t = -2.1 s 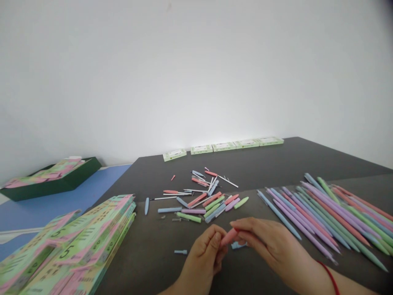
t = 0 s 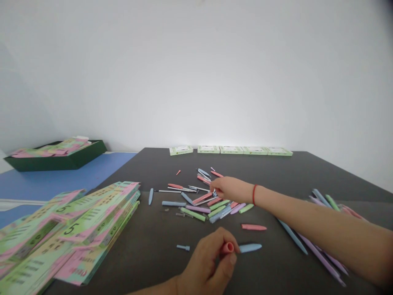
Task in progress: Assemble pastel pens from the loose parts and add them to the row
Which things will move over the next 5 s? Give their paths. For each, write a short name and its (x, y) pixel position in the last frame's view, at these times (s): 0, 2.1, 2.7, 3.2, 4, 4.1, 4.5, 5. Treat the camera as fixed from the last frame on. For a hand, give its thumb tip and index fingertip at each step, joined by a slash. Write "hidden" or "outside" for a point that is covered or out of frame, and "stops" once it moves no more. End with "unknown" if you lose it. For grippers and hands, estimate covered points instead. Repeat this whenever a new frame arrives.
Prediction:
pink upper pen barrel: (228, 248) (207, 220) (203, 216) (199, 213) (200, 212) (201, 214) (209, 225) (226, 247)
white ink refill: (205, 201) hidden (224, 222) (220, 217) (222, 220) (224, 222) (231, 239) (244, 273)
left hand: (234, 253)/(237, 259) (214, 220)/(218, 228) (217, 215)/(212, 228) (214, 212)/(208, 225) (217, 214)/(210, 226) (218, 215)/(211, 228) (231, 229)/(224, 237) (252, 263)/(234, 266)
right hand: (218, 192)/(215, 193) outside (233, 213)/(230, 219) (228, 220)/(225, 221) (248, 227)/(254, 232) (250, 225)/(255, 230) (239, 264)/(240, 262) (246, 224)/(249, 233)

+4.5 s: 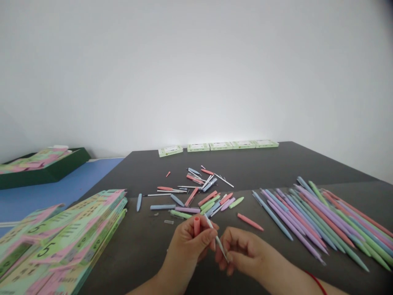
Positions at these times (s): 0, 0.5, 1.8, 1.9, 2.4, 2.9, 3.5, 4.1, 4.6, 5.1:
pink upper pen barrel: (197, 226) (215, 245) (214, 245) (214, 245) (213, 241) (215, 241) hidden hidden hidden hidden
pink tapered pen barrel: (251, 222) (251, 222) (251, 222) (251, 222) (251, 222) hidden hidden hidden hidden (253, 204)
white ink refill: (217, 238) (230, 270) (227, 269) (229, 270) (235, 223) (230, 227) (225, 234) (225, 239) (220, 230) (221, 231)
left hand: (218, 228)/(213, 236) (240, 259)/(224, 264) (238, 261)/(219, 262) (239, 262)/(218, 261) (219, 253)/(225, 253) (219, 252)/(224, 255) (223, 239)/(223, 251) (223, 244)/(224, 257) (217, 235)/(211, 253) (218, 235)/(212, 252)
right hand: (227, 262)/(229, 259) (231, 221)/(235, 229) (224, 248)/(230, 252) (224, 247)/(230, 253) (246, 201)/(249, 211) (238, 216)/(238, 222) (230, 230)/(230, 235) (227, 236)/(227, 240) (246, 224)/(245, 219) (253, 208)/(256, 203)

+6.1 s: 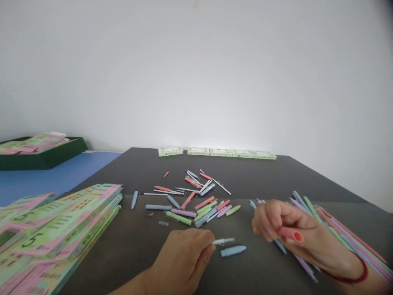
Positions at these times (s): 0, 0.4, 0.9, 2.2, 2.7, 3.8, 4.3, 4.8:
pink upper pen barrel: hidden hidden hidden (210, 250) (206, 225) (199, 212) stops
pink tapered pen barrel: (289, 234) (289, 246) (281, 244) (224, 249) (216, 225) (210, 214) (212, 216) (213, 218)
left hand: (211, 248)/(206, 261) (214, 251)/(208, 263) (212, 248)/(207, 262) (213, 252)/(207, 254) (205, 228)/(206, 227) (202, 213)/(201, 215) stops
right hand: (282, 234)/(278, 233) (287, 243)/(278, 239) (268, 241)/(268, 241) (218, 246)/(224, 263) (214, 222)/(222, 237) (208, 214)/(210, 220) (207, 212)/(210, 219) (208, 212)/(212, 225)

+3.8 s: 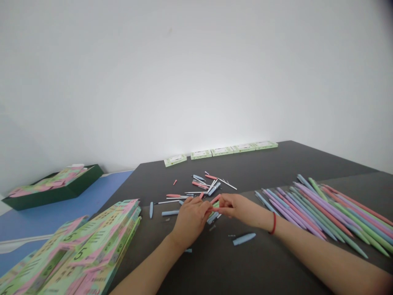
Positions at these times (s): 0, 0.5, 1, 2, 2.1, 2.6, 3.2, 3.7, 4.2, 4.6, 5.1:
pink upper pen barrel: (209, 210) (210, 210) (211, 211) (196, 194) (191, 196) (194, 210) (194, 197) (254, 204) hidden hidden hidden
pink tapered pen barrel: (219, 210) (221, 211) (222, 212) (208, 209) (207, 212) (206, 221) (207, 217) (267, 215) hidden hidden hidden
pink upper pen barrel: (216, 199) (216, 199) (216, 199) (216, 199) (216, 199) (216, 199) (216, 199) (216, 199) (216, 199) (210, 203) (233, 215)
left hand: (212, 210)/(212, 212) (213, 210)/(213, 211) (214, 210)/(214, 212) (186, 183)/(201, 188) (183, 182)/(197, 198) (179, 185)/(183, 199) (186, 185)/(199, 195) (245, 246)/(254, 251) (252, 268)/(253, 268) (244, 255)/(245, 255) (216, 217)/(214, 203)
right hand: (217, 210)/(221, 215) (216, 208)/(220, 215) (216, 208)/(223, 219) (207, 212)/(211, 221) (205, 218)/(209, 226) (211, 202)/(206, 215) (208, 224)/(211, 227) (267, 215)/(260, 206) (245, 200)/(244, 202) (211, 201)/(214, 202) (228, 216)/(230, 219)

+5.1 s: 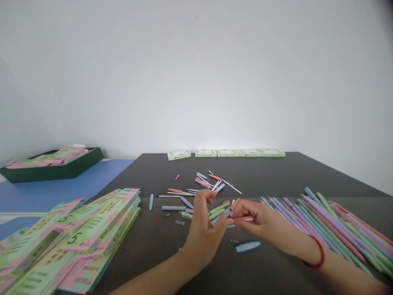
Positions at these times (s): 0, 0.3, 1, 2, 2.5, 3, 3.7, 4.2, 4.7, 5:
pink upper pen barrel: (241, 220) (248, 226) (237, 242) (238, 241) (231, 239) stops
blue tapered pen barrel: (248, 247) (248, 247) (248, 247) (235, 216) (235, 218) (235, 218) (235, 218) (235, 218) (235, 218) hidden
small pink click plunger: hidden hidden hidden hidden hidden (233, 198) (238, 237) (243, 285) (233, 248) (228, 230)
left hand: (222, 219)/(221, 204) (239, 234)/(240, 240) (225, 257)/(226, 259) (222, 256)/(226, 258) (225, 262)/(231, 257) (230, 268)/(238, 261) (231, 267)/(237, 264) (248, 287)/(251, 289) (234, 248)/(232, 253) (223, 236)/(231, 233)
right hand: (235, 220)/(236, 223) (243, 231)/(244, 230) (240, 249)/(244, 249) (243, 217)/(238, 221) (227, 201)/(229, 204) (228, 202)/(228, 204) (228, 250)/(233, 257) (209, 209)/(207, 212) (215, 212)/(217, 218) (236, 221)/(238, 227)

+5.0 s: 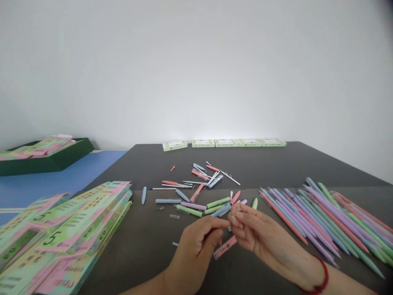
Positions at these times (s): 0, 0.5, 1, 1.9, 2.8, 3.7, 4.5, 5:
pink upper pen barrel: (225, 247) (225, 247) (225, 247) (225, 247) (225, 247) (225, 247) (233, 245) (232, 223)
small pink click plunger: (226, 225) (220, 233) (219, 234) (220, 223) (223, 233) (221, 236) (235, 197) (245, 199)
small clear click mechanism piece: (234, 211) (233, 227) (232, 231) (229, 225) (227, 232) (226, 235) (235, 207) (238, 206)
left hand: (220, 231)/(229, 228) (223, 235)/(222, 240) (226, 237)/(221, 242) (216, 226)/(222, 230) (222, 236)/(219, 238) (224, 240)/(221, 244) (232, 253)/(228, 240) (224, 229)/(229, 229)
right hand: (235, 217)/(236, 222) (230, 225)/(231, 233) (230, 232)/(232, 236) (233, 224)/(229, 232) (229, 234)/(227, 241) (227, 237)/(227, 245) (238, 204)/(234, 209) (240, 206)/(241, 216)

